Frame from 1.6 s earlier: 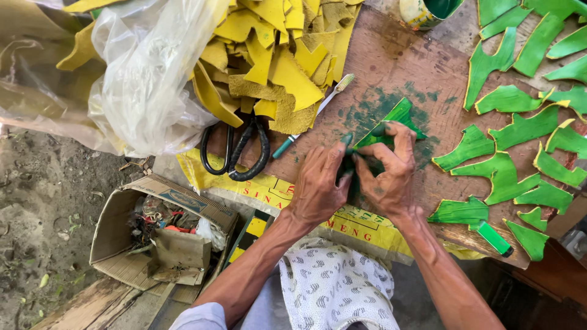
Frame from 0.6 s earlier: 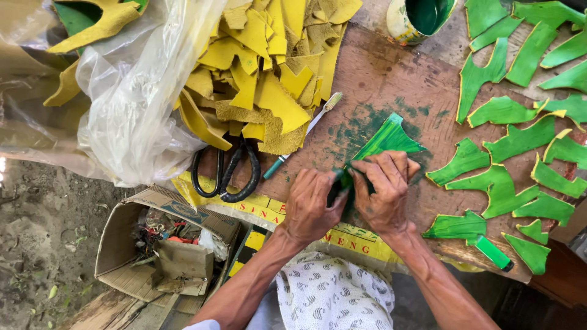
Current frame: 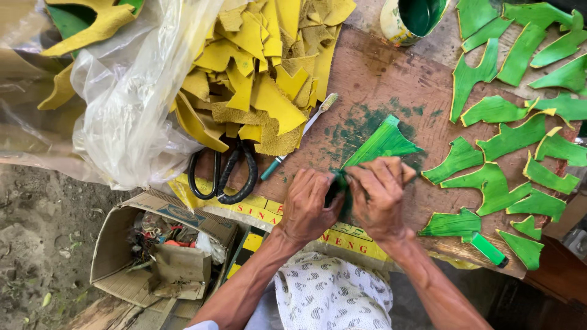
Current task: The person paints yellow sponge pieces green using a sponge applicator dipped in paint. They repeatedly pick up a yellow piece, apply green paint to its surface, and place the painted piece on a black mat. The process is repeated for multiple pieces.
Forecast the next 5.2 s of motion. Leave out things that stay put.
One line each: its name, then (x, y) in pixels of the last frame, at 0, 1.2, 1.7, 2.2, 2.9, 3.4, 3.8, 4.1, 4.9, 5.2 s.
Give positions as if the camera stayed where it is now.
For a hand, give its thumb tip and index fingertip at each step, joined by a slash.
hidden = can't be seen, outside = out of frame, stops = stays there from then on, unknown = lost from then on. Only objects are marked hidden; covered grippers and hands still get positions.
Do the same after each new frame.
fan-shaped green-painted piece: (382, 145) (378, 151) (380, 142) (381, 141) (374, 147) (374, 151) (378, 147) (367, 139) (384, 141) (399, 144)
dark green sponge applicator: (354, 181) (359, 193) (355, 183) (358, 180) (415, 102) (411, 155) (349, 190) (382, 141) (389, 158) (499, 84)
left hand: (341, 190)/(335, 177) (339, 192)/(334, 174) (336, 190)/(334, 174) (339, 191)/(333, 172) (339, 192)/(331, 178) (337, 191)/(331, 175) (333, 192)/(332, 174) (334, 189)/(331, 173) (354, 189)/(358, 159) (353, 191)/(358, 162)
right hand: (354, 169)/(355, 167) (355, 190)/(358, 184) (343, 177)/(346, 173) (350, 162)/(354, 163) (403, 108)/(407, 110) (392, 150)/(397, 151) (340, 184)/(342, 179) (377, 133)/(379, 135) (378, 152)/(383, 149) (486, 90)/(490, 85)

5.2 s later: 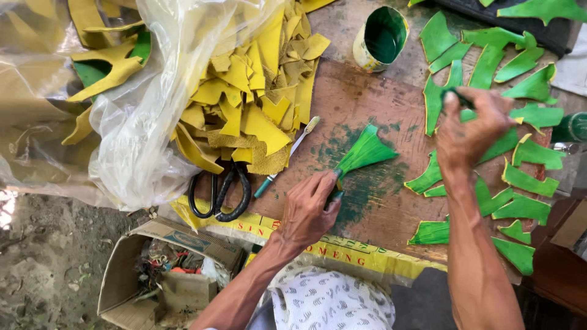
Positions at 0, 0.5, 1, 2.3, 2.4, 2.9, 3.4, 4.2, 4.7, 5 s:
fan-shaped green-painted piece: (366, 152) (404, 81) outside outside outside outside hidden hidden hidden hidden
arch-shaped green and yellow piece: (116, 70) (116, 70) (116, 70) (116, 70) (116, 70) (141, 49) (334, 132) (362, 149) stops
dark green sponge applicator: (453, 96) (462, 116) (460, 118) (401, 140) (389, 144) (386, 164) (434, 160) (383, 159) (414, 162) (409, 119)
left hand: (337, 200)/(336, 172) (376, 109)/(397, 57) outside outside (78, 39)/(82, 27) (69, 65)/(77, 77) (259, 137)/(263, 118) (334, 133)/(338, 122) (338, 136)/(342, 115) (354, 142)/(352, 122)
right hand: (443, 102)/(445, 98) (458, 119)/(469, 113) (456, 120)/(465, 112) (402, 140)/(408, 136) (390, 145)/(396, 141) (384, 167)/(390, 160) (438, 160)/(446, 156) (386, 157)/(387, 153) (415, 164)/(417, 157) (417, 116)/(418, 112)

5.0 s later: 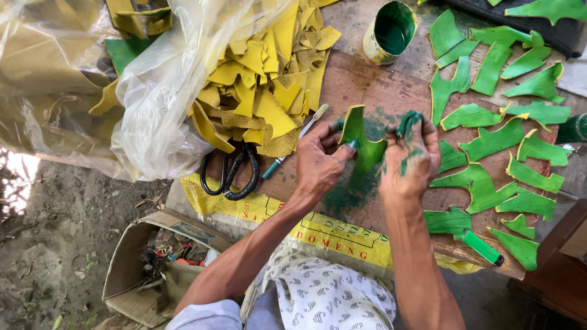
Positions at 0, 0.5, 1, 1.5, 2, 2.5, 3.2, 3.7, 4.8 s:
arch-shaped green and yellow piece: (364, 147) (368, 154) (372, 163) (335, 172) stops
dark green sponge applicator: (408, 124) (400, 119) (408, 117) (401, 110) (406, 115) (406, 113) (391, 122) (383, 131) (388, 119)
large black-handled scissors: (231, 166) (231, 166) (231, 166) (227, 167) (237, 184) (258, 246) (343, 216) (337, 213) (319, 219)
left hand: (355, 144)/(353, 125) (360, 160)/(366, 141) (367, 163)/(368, 152) (238, 186)/(238, 166) (232, 210)/(221, 198) (260, 272)/(266, 253) (335, 252)/(335, 211) (324, 247)/(329, 214) (309, 242)/(309, 229)
right hand: (416, 120)/(417, 117) (404, 121)/(405, 116) (406, 116)/(410, 115) (399, 111)/(403, 110) (405, 115)/(408, 114) (405, 112)/(410, 111) (387, 119)/(398, 121) (380, 133)/(390, 131) (385, 122)/(393, 122)

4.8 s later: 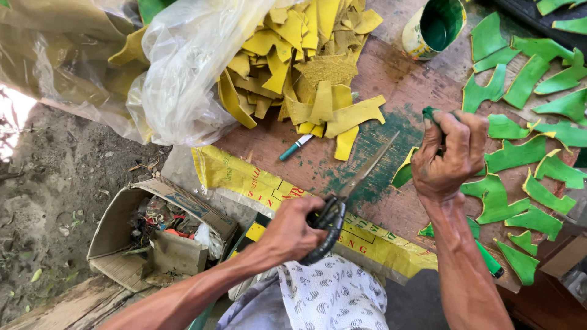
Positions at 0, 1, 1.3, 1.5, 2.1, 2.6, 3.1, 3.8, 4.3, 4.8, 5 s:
arch-shaped green and yellow piece: (405, 171) (405, 171) (405, 171) (405, 171) (425, 152) (422, 152) (428, 158) (440, 159) (438, 162) (421, 165) (417, 157)
dark green sponge applicator: (431, 116) (419, 154) (423, 159) (413, 175) (421, 162) (427, 159) (427, 161) (432, 166) (431, 164) (416, 159) (417, 161)
large black-handled scissors: (334, 209) (255, 105) stops
left hand: (323, 231)/(324, 218) (321, 120)/(317, 93) (251, 51)/(240, 27) (334, 146)/(352, 132) (375, 155)/(378, 142) (382, 143)/(385, 136) (390, 147)/(394, 144) (388, 153)/(393, 153) (388, 155)/(389, 157) (360, 194)/(370, 184) (361, 193)/(370, 185)
right hand: (427, 119)/(436, 120) (419, 154)/(426, 156) (421, 159)/(427, 161) (414, 170)/(420, 168) (422, 160)/(424, 159) (431, 159)/(432, 155) (433, 161)/(433, 157) (437, 165)/(439, 160) (437, 163)/(439, 159) (421, 158)/(424, 152) (415, 165)/(420, 158)

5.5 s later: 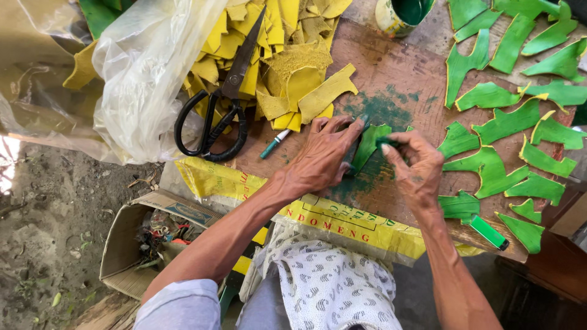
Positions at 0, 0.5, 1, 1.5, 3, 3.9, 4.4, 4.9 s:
arch-shaped green and yellow piece: (374, 142) (371, 141) (375, 139) (371, 138) (364, 137) (363, 149) (367, 145) (375, 141)
dark green sponge applicator: (386, 143) (384, 146) (369, 165) (373, 157) (375, 147) (377, 145) (383, 149) (404, 149)
left hand: (346, 167)/(363, 119) (346, 168)/(362, 121) (338, 169)/(360, 121) (338, 168)/(358, 124) (348, 175)/(354, 117) (361, 175)/(352, 154) stops
right hand: (385, 150)/(389, 140) (374, 144)/(377, 137) (362, 162)/(363, 159) (361, 161)/(363, 158) (370, 140)/(372, 136) (369, 134)/(375, 133) (379, 137)/(385, 137) (397, 140)/(403, 138)

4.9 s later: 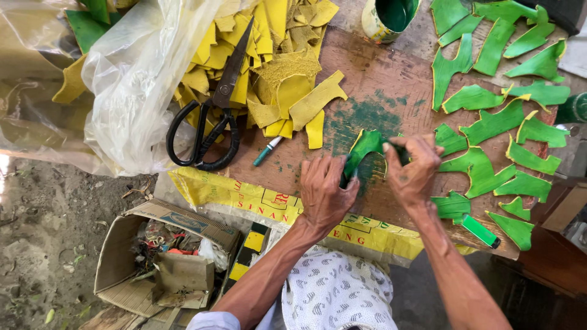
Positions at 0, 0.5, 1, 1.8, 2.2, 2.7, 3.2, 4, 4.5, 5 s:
arch-shaped green and yellow piece: (368, 144) (355, 139) (355, 141) (350, 145) (353, 145) (350, 143) (351, 145) (340, 155) (357, 154) (358, 152)
dark green sponge applicator: (396, 151) (380, 150) (374, 178) (378, 167) (388, 155) (377, 160) (379, 176) (358, 155) (382, 145) (386, 142)
left hand: (354, 177)/(346, 158) (333, 165)/(327, 142) (332, 164)/(326, 146) (333, 179)/(327, 164) (335, 179)/(328, 165) (333, 178)/(326, 164) (332, 180)/(326, 164) (331, 179)/(325, 167) (329, 182)/(325, 162) (325, 183)/(322, 161)
right hand: (389, 142)/(395, 141) (375, 148)/(375, 143) (370, 163)/(371, 164) (373, 157)/(377, 155) (382, 144)/(388, 144) (381, 144)/(386, 144) (368, 170)/(371, 166) (356, 139)/(359, 138) (363, 145)/(367, 144) (374, 142)/(378, 140)

